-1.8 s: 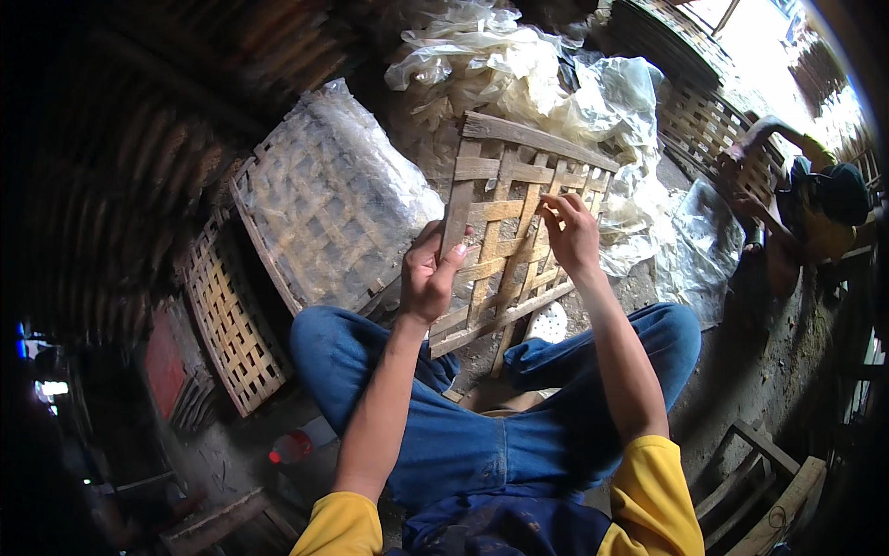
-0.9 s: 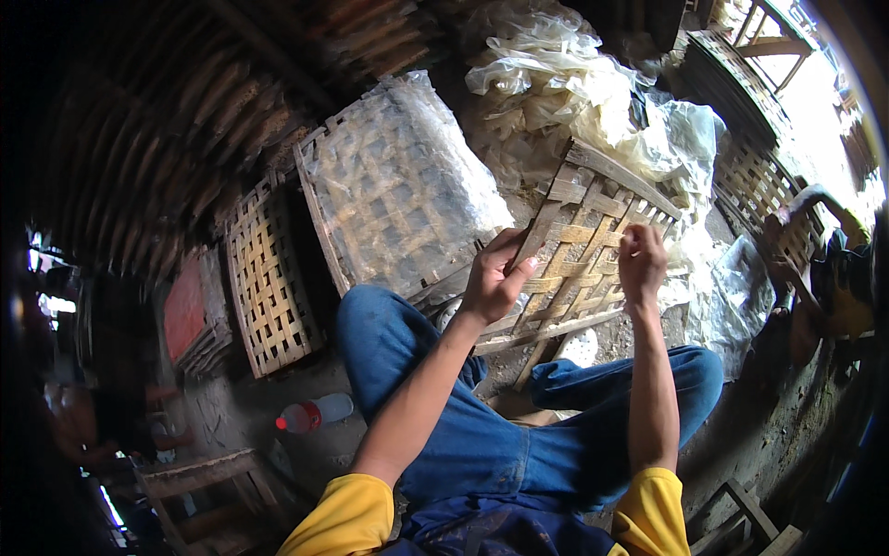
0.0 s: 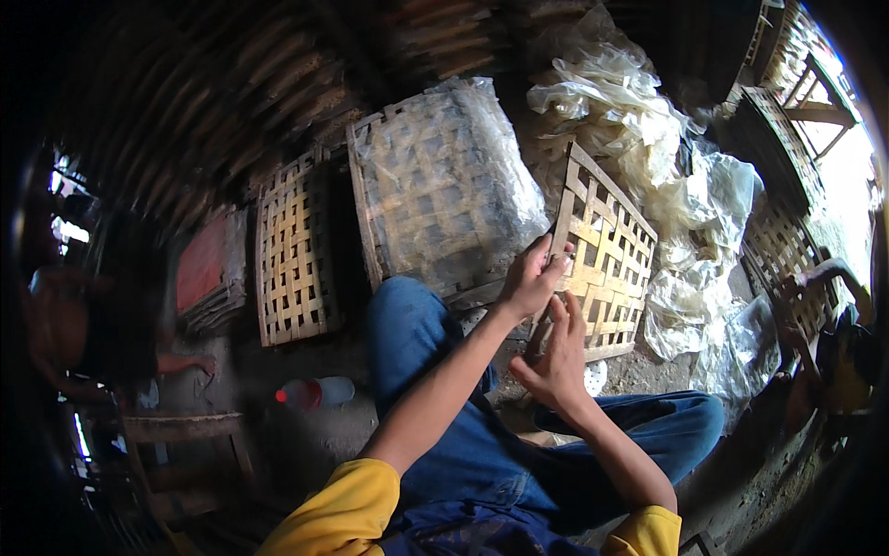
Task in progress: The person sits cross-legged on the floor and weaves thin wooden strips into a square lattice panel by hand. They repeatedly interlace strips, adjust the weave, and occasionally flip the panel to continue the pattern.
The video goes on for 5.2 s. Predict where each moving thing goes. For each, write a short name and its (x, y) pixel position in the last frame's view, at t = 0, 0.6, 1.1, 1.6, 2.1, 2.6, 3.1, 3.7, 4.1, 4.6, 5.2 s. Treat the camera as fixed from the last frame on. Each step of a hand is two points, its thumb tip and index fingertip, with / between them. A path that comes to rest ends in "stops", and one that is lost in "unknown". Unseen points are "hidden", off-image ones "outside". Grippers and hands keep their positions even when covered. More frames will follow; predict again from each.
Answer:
woven bamboo lattice panel: (600, 261) (617, 240) (700, 261) (660, 271) (584, 287) (599, 278) (609, 280) (607, 283) (618, 293) (612, 264) (622, 260)
left hand: (565, 260)/(570, 248) (572, 254)/(564, 218) (553, 243)/(545, 215) (576, 254)/(574, 239) (549, 267)/(546, 246) (557, 266)/(563, 247) (569, 269)/(579, 253) (569, 264)/(581, 252) (568, 281)/(582, 264) (517, 254)/(540, 218) (532, 254)/(553, 223)
right hand: (513, 358)/(556, 301) (640, 323)/(639, 293) (771, 301)/(774, 296) (756, 307)/(764, 303) (517, 371)/(530, 335) (578, 298)/(595, 274) (576, 297)/(596, 267) (601, 296)/(615, 288) (595, 283)/(622, 249) (647, 266)/(677, 244) (667, 269)/(688, 252)

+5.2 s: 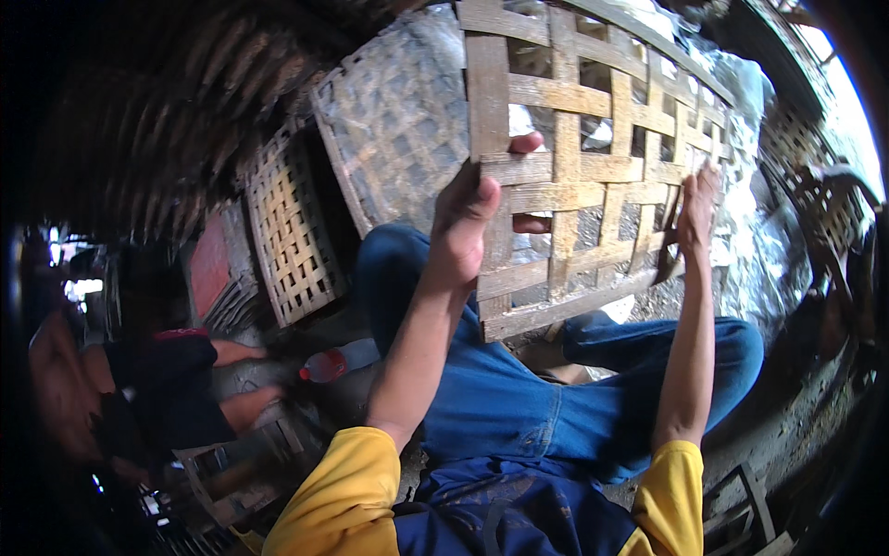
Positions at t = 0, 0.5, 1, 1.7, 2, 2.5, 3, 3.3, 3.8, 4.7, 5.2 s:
woven bamboo lattice panel: (604, 167) (608, 156) (580, 161) (575, 162) (587, 167) (577, 161) (591, 170) (600, 178) (599, 177) (555, 162) (559, 157)
left hand: (484, 181)/(511, 140) (534, 192)/(555, 159) (436, 186)/(469, 138) (436, 175)/(475, 136) (477, 183)/(504, 150) (449, 185)/(479, 143) (443, 198)/(475, 151) (452, 208)/(479, 161) (470, 208)/(490, 167) (419, 183)/(449, 144) (420, 179)/(453, 140)
right hand: (670, 173)/(691, 151) (523, 281)/(539, 183) (668, 164)/(694, 141) (656, 171)/(686, 146) (527, 238)/(544, 151) (617, 176)/(650, 131) (682, 158)/(707, 140) (678, 157)/(688, 143) (672, 163)/(673, 154) (580, 196)/(611, 140) (502, 267)/(511, 180)

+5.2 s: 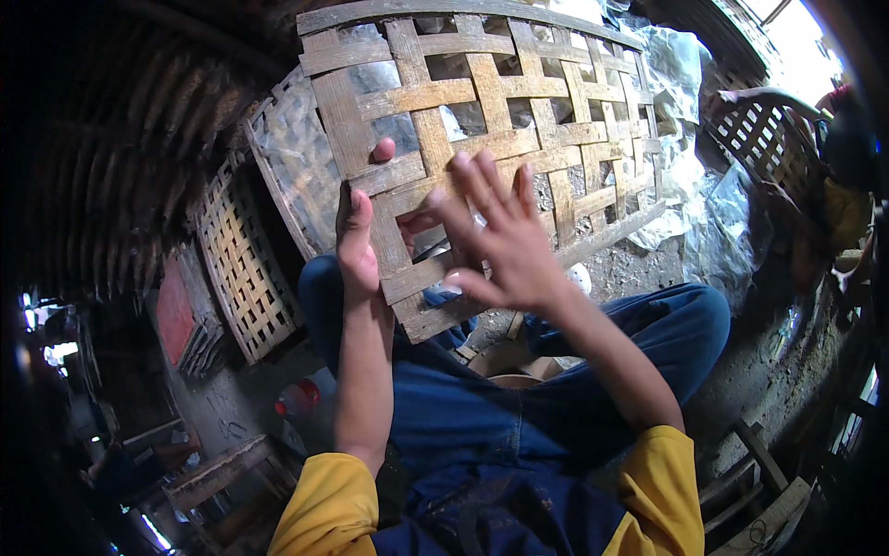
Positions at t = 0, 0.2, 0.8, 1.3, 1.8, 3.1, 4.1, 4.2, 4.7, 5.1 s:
woven bamboo lattice panel: (493, 150) (491, 151) (477, 143) (461, 141) (455, 140) (635, 167) (569, 187) (561, 167) (536, 159) (551, 158)
left hand: (353, 189)/(386, 146) (346, 195)/(383, 149) (336, 184)/(367, 140) (277, 202)/(309, 141) (282, 197)/(312, 144) (453, 159)/(412, 118) (493, 199)/(482, 199) (485, 187)/(472, 198) (460, 187)/(445, 205) (464, 184)/(451, 200)
right hand: (448, 268)/(448, 179) (508, 222)/(518, 153) (466, 305)/(460, 236) (643, 183)/(644, 166) (552, 211)/(577, 171) (733, 195)/(740, 172) (648, 131)/(674, 116) (584, 160)/(609, 144) (548, 155)/(570, 133) (586, 129)/(605, 112)

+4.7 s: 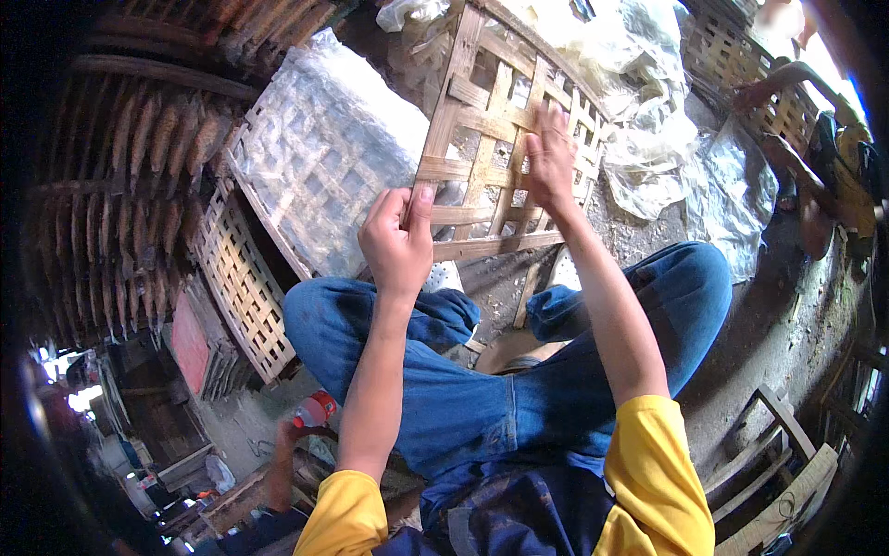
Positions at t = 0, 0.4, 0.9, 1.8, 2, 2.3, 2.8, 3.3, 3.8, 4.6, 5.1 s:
woven bamboo lattice panel: (507, 146) (522, 142) (520, 139) (522, 140) (524, 141) (530, 140) (533, 142) (528, 144) (544, 155) (561, 151) (531, 141)
left hand: (430, 187)/(420, 207) (435, 184)/(426, 201) (434, 181)/(425, 199) (437, 186)/(427, 202) (438, 187)/(430, 202) (437, 186)/(429, 200) (444, 191)/(435, 202) (441, 196)/(428, 208) (460, 195)/(449, 202) (457, 193)/(444, 203) (443, 186)/(430, 195)
right hand: (527, 137)/(548, 110) (562, 104)/(581, 83) (569, 123)/(577, 118) (555, 113)/(555, 117) (557, 115)/(556, 120) (589, 113)/(587, 122) (577, 103)/(584, 92) (572, 101)/(579, 94) (553, 63)/(569, 53) (641, 73)/(643, 73) (573, 105)/(580, 97)

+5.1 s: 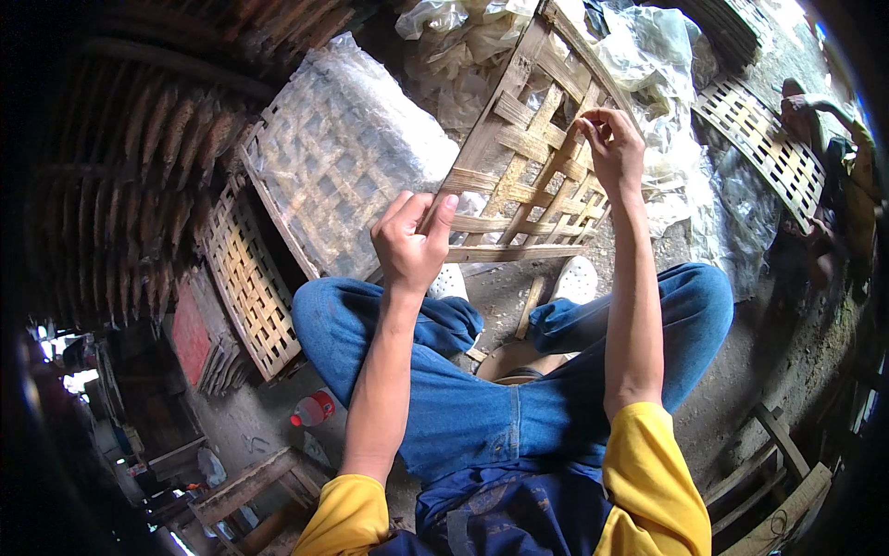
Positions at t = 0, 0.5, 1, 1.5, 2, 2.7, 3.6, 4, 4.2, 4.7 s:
woven bamboo lattice panel: (539, 156) (537, 159) (545, 156) (568, 168) (548, 157) (568, 163) (540, 156) (541, 161) (537, 157) (516, 154)
left hand: (453, 197)/(439, 205) (459, 204)/(447, 212) (453, 199)/(442, 209) (472, 212)/(456, 216) (449, 199)/(440, 208) (455, 207)/(444, 212) (442, 195)/(430, 207) (438, 206)/(424, 225) (433, 204)/(418, 224) (428, 194)/(415, 213)
right hand: (580, 121)/(588, 114) (584, 120)/(587, 115) (623, 113)/(621, 116) (645, 121)/(646, 125) (683, 141)/(686, 143) (649, 137)/(651, 145) (715, 97)/(720, 87) (707, 123)/(713, 115) (664, 120)/(667, 114) (590, 162)/(591, 152)

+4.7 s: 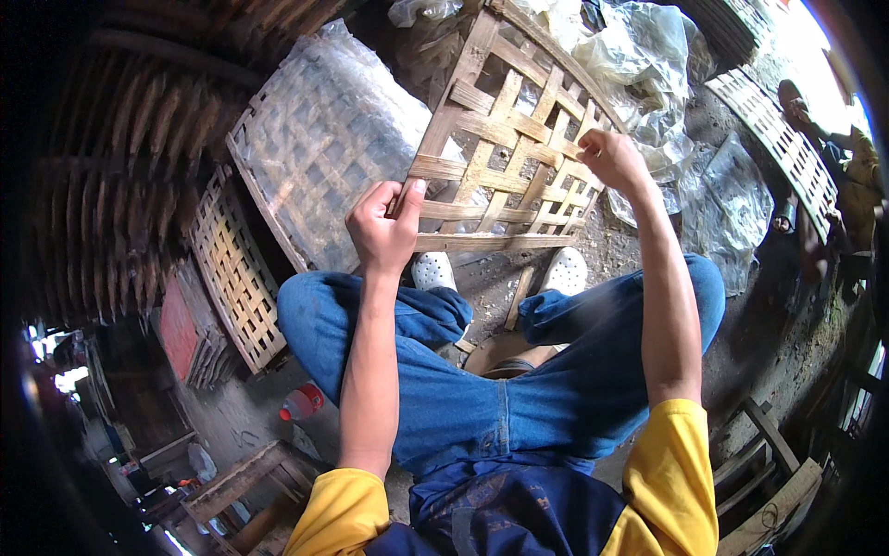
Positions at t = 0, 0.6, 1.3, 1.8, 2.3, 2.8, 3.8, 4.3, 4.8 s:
woven bamboo lattice panel: (511, 143) (543, 152) (548, 153) (533, 148) (520, 145) (530, 146) (531, 151) (515, 153) (519, 150)
left hand: (420, 182)/(406, 201) (445, 196)/(432, 209) (445, 192)/(432, 205) (442, 182)/(430, 197) (449, 179)/(435, 196) (457, 175)/(445, 186) (450, 176)/(441, 184) (440, 173)/(432, 183) (449, 172)/(436, 184)
right hand: (584, 153)/(585, 144) (616, 105)/(620, 121) (619, 106)/(621, 115) (511, 244)/(515, 234) (509, 245)/(509, 236) (507, 238)/(508, 232) (501, 225)/(505, 234) (560, 188)/(574, 177) (492, 223)/(506, 239)

